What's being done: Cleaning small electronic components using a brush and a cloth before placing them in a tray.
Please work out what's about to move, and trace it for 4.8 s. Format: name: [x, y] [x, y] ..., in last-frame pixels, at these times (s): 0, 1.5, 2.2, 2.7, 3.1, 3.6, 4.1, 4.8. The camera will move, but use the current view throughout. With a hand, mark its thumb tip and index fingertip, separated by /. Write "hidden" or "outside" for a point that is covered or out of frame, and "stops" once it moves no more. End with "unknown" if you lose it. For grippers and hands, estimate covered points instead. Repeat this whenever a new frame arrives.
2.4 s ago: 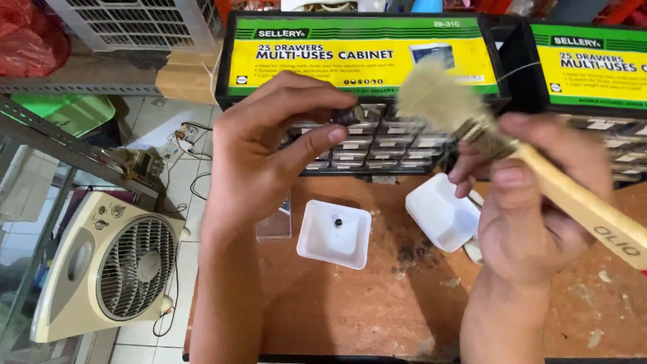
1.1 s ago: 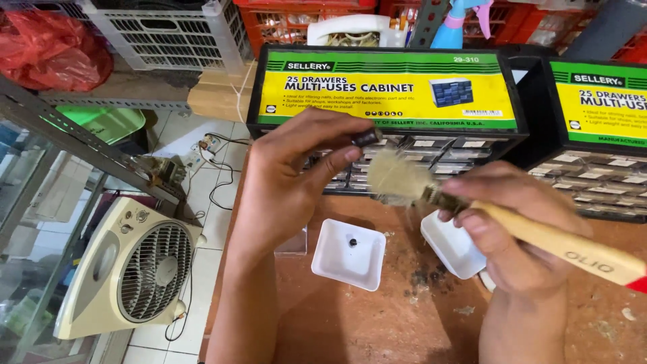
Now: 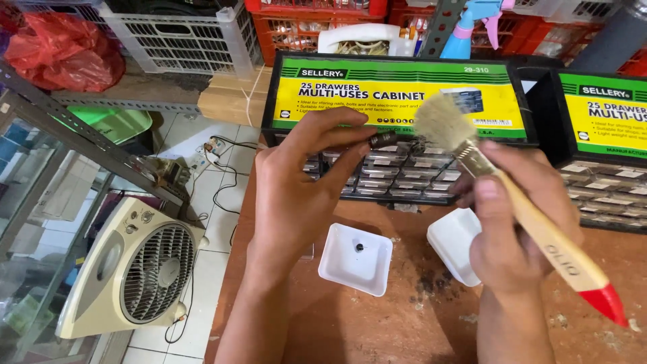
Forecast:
wooden paintbrush with red tip: [516, 200] [531, 242] [525, 247] [523, 250] [533, 253] [519, 259] [535, 240] [542, 239]
left hand: [368, 148]/[360, 123] [384, 160]/[402, 122] [379, 146]/[395, 126] [379, 145]/[394, 120] [392, 156]/[410, 124] [389, 162]/[402, 134] [388, 155]/[394, 134] [390, 154]/[399, 129]
right hand: [485, 181]/[492, 155] [485, 216]/[466, 197] [498, 228]/[471, 195] [475, 215]/[445, 203] [478, 223]/[455, 204] [497, 235]/[470, 199] [525, 216]/[513, 180] [525, 217]/[494, 189]

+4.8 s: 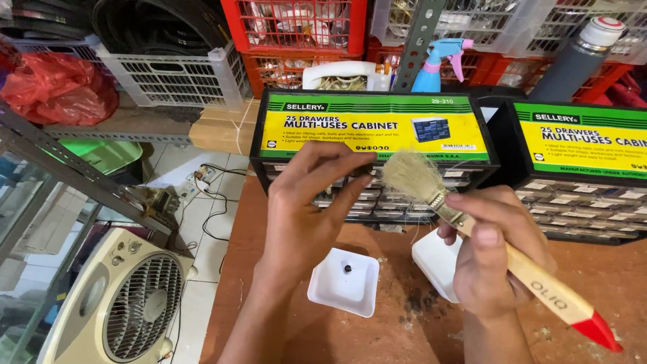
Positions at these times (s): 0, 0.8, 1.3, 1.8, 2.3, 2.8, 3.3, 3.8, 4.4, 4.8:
wooden paintbrush with red tip: [500, 249] [510, 259] [497, 258] [520, 255] [488, 261] [504, 270] [488, 250] [490, 262] [465, 144] [397, 138]
small black capacitor: [362, 170] [370, 175] [365, 182] [358, 182] [366, 179] [363, 177] [360, 176] [367, 167] [326, 150] [321, 147]
left hand: [366, 177]/[371, 155] [366, 184]/[369, 161] [368, 190]/[373, 170] [371, 193]/[376, 166] [359, 186]/[375, 163] [358, 182]/[367, 161] [365, 187]/[368, 161] [359, 176]/[366, 155] [321, 162]/[323, 136] [317, 158]/[317, 134]
right hand: [484, 229]/[459, 206] [479, 229]/[451, 217] [445, 227]/[427, 219] [491, 226]/[463, 207] [435, 234]/[415, 221] [470, 260]/[453, 241] [465, 213]/[453, 199] [466, 245]/[448, 218] [461, 156]/[471, 152] [408, 151]/[393, 124]

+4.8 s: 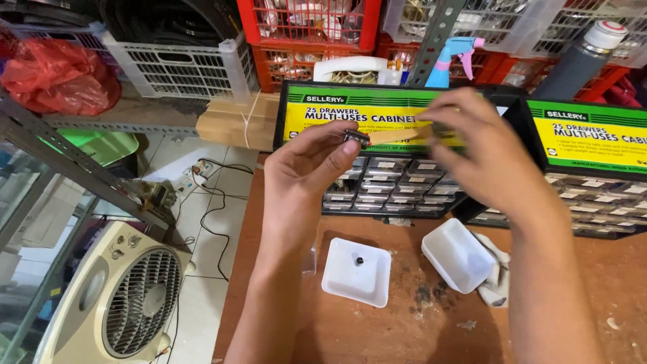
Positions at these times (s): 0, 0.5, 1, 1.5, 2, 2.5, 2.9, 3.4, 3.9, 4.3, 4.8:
small black capacitor: [357, 138] [364, 144] [453, 235] [414, 183] [424, 184] [418, 173] [419, 168] [414, 161] [423, 173] [408, 164] [424, 168]
grey cloth rag: [495, 273] [494, 277] [497, 214] [439, 210] [459, 220] [433, 227] [432, 212] [429, 209] [427, 214] [417, 209] [421, 216]
left hand: [354, 148]/[352, 125] [361, 153]/[361, 131] [451, 254]/[459, 227] [415, 185]/[418, 177] [424, 194]/[432, 187] [417, 184]/[423, 169] [422, 179]/[420, 162] [413, 168]/[413, 150] [418, 178]/[419, 163] [413, 175]/[408, 155] [415, 175]/[418, 157]
right hand: [431, 144]/[417, 118] [492, 253]/[487, 261] [533, 199]/[539, 180] [489, 182]/[492, 171] [473, 181]/[475, 187] [429, 213]/[433, 215] [462, 175]/[441, 158] [431, 184]/[435, 152] [464, 206]/[446, 170] [421, 189]/[427, 173] [435, 180]/[441, 159]

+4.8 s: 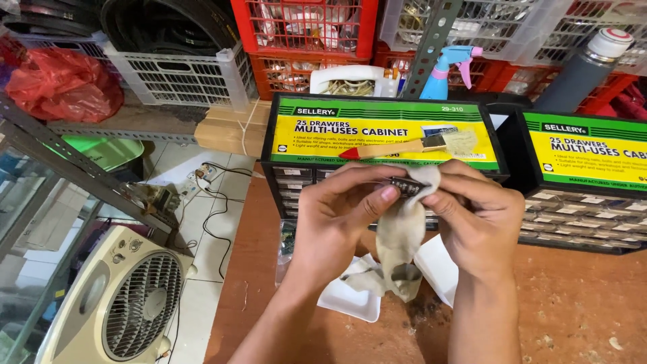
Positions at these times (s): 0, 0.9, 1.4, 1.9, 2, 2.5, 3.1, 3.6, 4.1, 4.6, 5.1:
small black capacitor: [405, 186] [406, 205] [402, 195] [387, 188] [386, 187] [384, 201] [387, 198] [390, 194] [382, 197] [389, 200] [395, 202]
grey cloth rag: [399, 238] [402, 246] [397, 244] [389, 244] [389, 244] [403, 234] [377, 248] [377, 247] [399, 237] [381, 246] [381, 246]
left hand: [396, 194]/[400, 174] [402, 211]/[410, 192] [411, 209]/[409, 185] [384, 195]/[384, 180] [381, 199]/[365, 180] [378, 194]/[367, 200] [366, 203]/[395, 203] [393, 205]/[401, 187] [388, 213]/[387, 188] [399, 213]/[403, 199] [384, 201]/[387, 192]
right hand: [421, 196]/[427, 175] [423, 211]/[421, 195] [419, 194]/[416, 189] [398, 204]/[404, 185] [394, 201]/[402, 178] [450, 180]/[460, 171] [400, 211]/[394, 197] [402, 205]/[398, 206] [428, 201]/[432, 177] [403, 208]/[399, 195] [409, 215]/[405, 196]

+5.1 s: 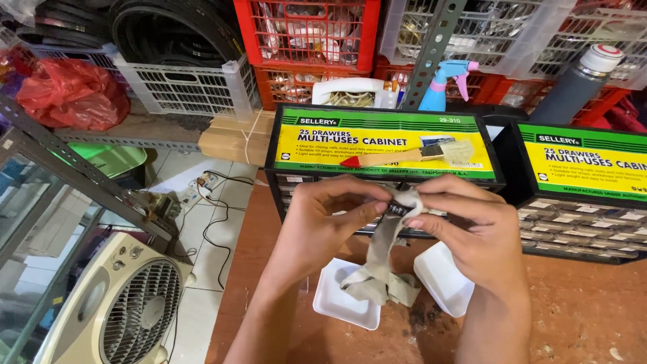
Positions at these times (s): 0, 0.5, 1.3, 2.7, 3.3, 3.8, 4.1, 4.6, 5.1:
small black capacitor: hidden hidden hidden hidden [368, 245] [414, 217] [408, 212] [418, 208] [416, 204]
grey cloth rag: [382, 251] [381, 252] [403, 263] [484, 303] [464, 292] [456, 272] [435, 265] [435, 263] [434, 255]
left hand: [385, 207]/[388, 198] [378, 207]/[355, 196] [306, 232]/[300, 223] [359, 307]/[371, 277] [388, 255]/[374, 237] [427, 230]/[434, 206] [414, 223]/[421, 205] [420, 216]/[427, 200] [421, 215]/[421, 195]
right hand: [409, 221]/[406, 202] [414, 224]/[414, 201] [440, 222]/[436, 230] [478, 243]/[476, 228] [438, 233]/[435, 195] [445, 217]/[446, 211] [425, 221]/[434, 204] [430, 215]/[440, 207] [430, 207]/[445, 199]

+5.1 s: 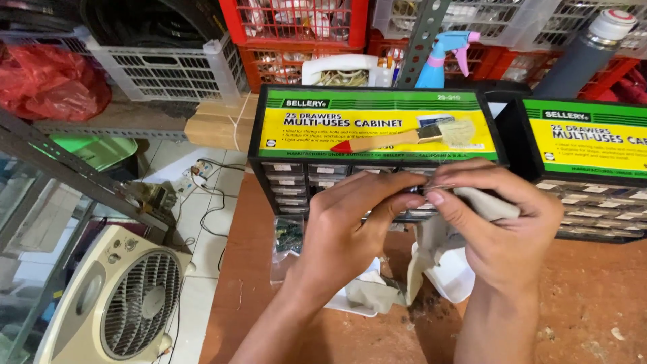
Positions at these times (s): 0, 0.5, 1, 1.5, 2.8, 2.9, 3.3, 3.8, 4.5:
wooden paintbrush with red tip: [403, 139] [403, 139] [412, 141] [571, 182] [528, 226] [525, 237] [540, 229] [524, 242] [540, 234]
small black capacitor: [412, 189] [342, 142] [351, 151] [359, 161] [367, 152] [371, 151] [377, 155] [374, 161] [369, 160]
grey cloth rag: [432, 243] [451, 237] [427, 267] [457, 242] [447, 257] [453, 260] [448, 256] [453, 259] [455, 260]
left hand: [418, 201]/[417, 179] [341, 147]/[351, 136] [370, 167]/[379, 161] [342, 160]/[347, 150] [350, 159]/[354, 146] [348, 156]/[352, 144] [366, 160]/[365, 145] [365, 159]/[371, 142] [350, 155]/[360, 137]
right hand: [428, 191]/[444, 183] [467, 154]/[473, 125] [414, 172]/[408, 132] [544, 172]/[547, 171] [511, 225]/[505, 203] [488, 225]/[479, 207] [529, 229]/[516, 201] [490, 226]/[478, 207] [533, 233]/[523, 202]

